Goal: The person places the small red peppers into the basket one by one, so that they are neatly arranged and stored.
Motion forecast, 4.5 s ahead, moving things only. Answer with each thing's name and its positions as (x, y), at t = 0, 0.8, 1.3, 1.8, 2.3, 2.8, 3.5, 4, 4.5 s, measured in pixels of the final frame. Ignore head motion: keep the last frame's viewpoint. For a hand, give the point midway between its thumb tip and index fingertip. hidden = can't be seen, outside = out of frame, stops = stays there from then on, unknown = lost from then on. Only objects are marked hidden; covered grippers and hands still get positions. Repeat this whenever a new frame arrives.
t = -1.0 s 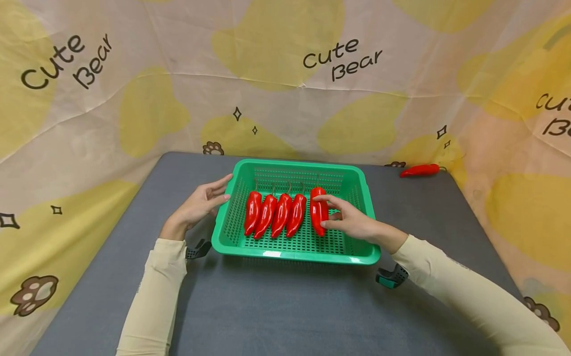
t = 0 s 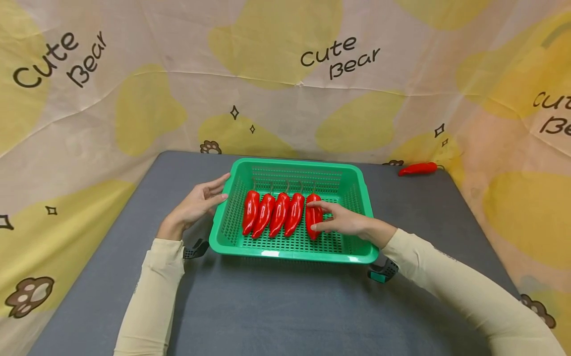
right hand: (305, 216) (306, 217) (306, 220) (307, 217) (307, 214) (312, 209) (328, 191) (346, 180) (372, 172)

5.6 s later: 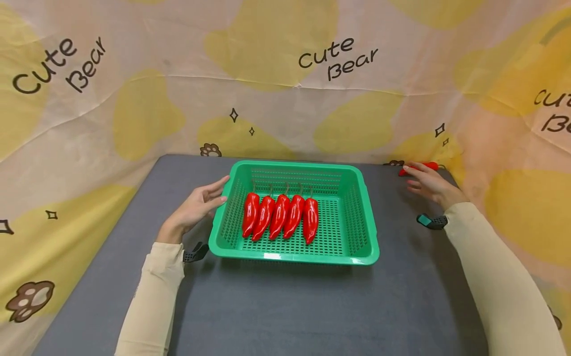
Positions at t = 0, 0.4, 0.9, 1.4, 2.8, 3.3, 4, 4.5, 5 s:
small red pepper: (420, 168) (420, 168) (421, 168) (420, 170) (411, 175) (413, 177) (408, 167) (399, 152) (370, 164)
right hand: (404, 163) (408, 163) (400, 167) (400, 172) (405, 176) (402, 170) (399, 157) (397, 144) (362, 153)

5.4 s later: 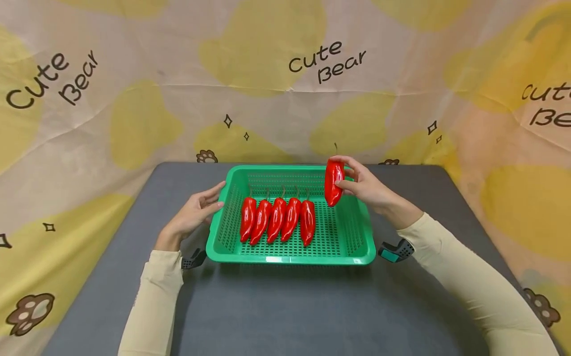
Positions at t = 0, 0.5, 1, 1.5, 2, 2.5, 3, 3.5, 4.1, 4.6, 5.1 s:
small red pepper: (334, 182) (332, 193) (328, 199) (325, 211) (322, 219) stops
right hand: (330, 170) (327, 183) (322, 190) (316, 200) (313, 209) (314, 214) (311, 213) stops

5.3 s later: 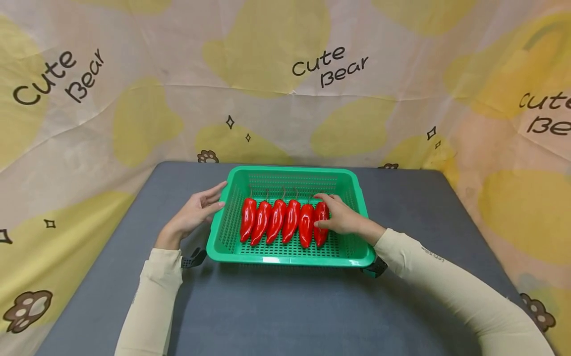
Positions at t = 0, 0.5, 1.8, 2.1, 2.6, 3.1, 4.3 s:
right hand: (311, 210) (310, 213) (326, 183) (333, 176) (344, 168) (349, 166) (362, 163)

